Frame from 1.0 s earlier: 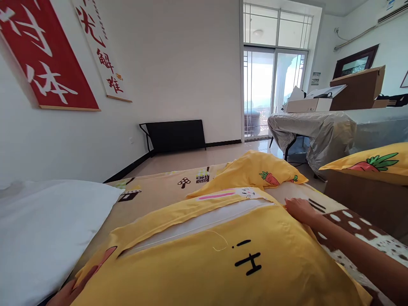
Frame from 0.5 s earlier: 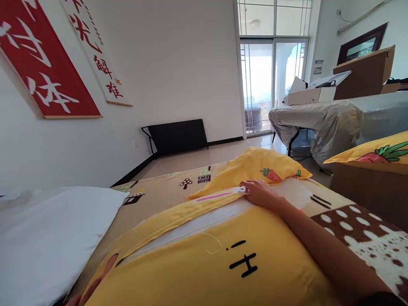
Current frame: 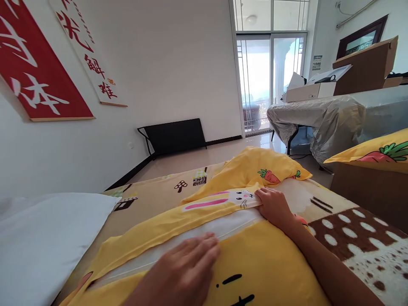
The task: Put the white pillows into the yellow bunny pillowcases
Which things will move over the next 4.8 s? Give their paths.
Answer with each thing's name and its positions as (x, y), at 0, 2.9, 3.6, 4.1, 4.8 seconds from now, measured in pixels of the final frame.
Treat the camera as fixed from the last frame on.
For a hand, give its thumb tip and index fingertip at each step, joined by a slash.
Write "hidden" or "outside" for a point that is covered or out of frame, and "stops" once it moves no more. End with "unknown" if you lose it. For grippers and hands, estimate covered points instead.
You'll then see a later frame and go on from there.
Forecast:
yellow bunny pillowcase: (214, 247) (220, 233) (221, 234) (219, 239) (220, 235)
white pillow: (191, 238) (196, 247) (194, 245) (189, 253) (194, 245)
left hand: (229, 273)/(245, 254) (260, 199)/(262, 197) (264, 198)/(267, 190) (259, 194)/(263, 192) (262, 197)/(269, 190)
right hand: (264, 202)/(258, 202) (265, 187)/(258, 183) (266, 188)/(256, 183) (264, 193)/(253, 187) (264, 187)/(254, 183)

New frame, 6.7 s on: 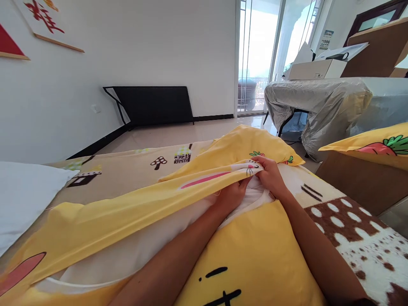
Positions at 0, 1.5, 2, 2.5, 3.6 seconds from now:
right hand: (255, 172)/(246, 166) (249, 177)/(248, 176) (254, 174)/(248, 172) (252, 175)/(246, 174) (256, 180)/(247, 175)

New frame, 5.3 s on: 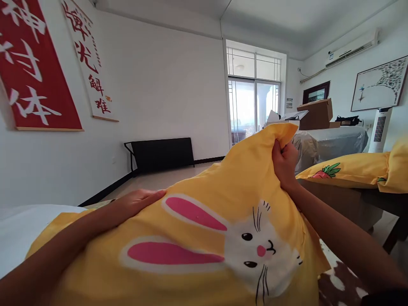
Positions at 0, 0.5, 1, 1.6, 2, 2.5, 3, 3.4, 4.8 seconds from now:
yellow bunny pillowcase: (198, 234) (162, 223) (177, 228) (193, 211) (196, 206) (190, 190) (188, 203) (182, 221) (162, 230)
white pillow: hidden (192, 302) hidden hidden hidden hidden hidden hidden (189, 257)
left hand: (161, 181)/(169, 200) (142, 178)/(112, 188) (169, 185)/(157, 190) (242, 161)/(237, 161) (233, 146)/(227, 151) (226, 126)/(202, 130) (228, 137)/(209, 135) (224, 162)/(219, 152) unknown
right hand: (273, 139)/(276, 154) (259, 139)/(262, 145) (247, 160)/(246, 166) (250, 187)/(245, 192) (241, 202)/(237, 208) (243, 217)/(237, 215) (248, 227)/(244, 229) (240, 232)/(231, 224) (221, 251)/(209, 242)

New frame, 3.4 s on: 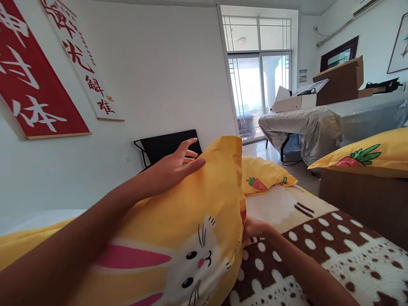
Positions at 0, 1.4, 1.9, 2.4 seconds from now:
yellow bunny pillowcase: (163, 238) (120, 265) (110, 273) (105, 272)
white pillow: hidden (159, 300) (167, 271) (187, 272)
right hand: (237, 246)/(227, 236) (207, 283)/(191, 270) (218, 255)/(218, 255) (229, 247)/(228, 255)

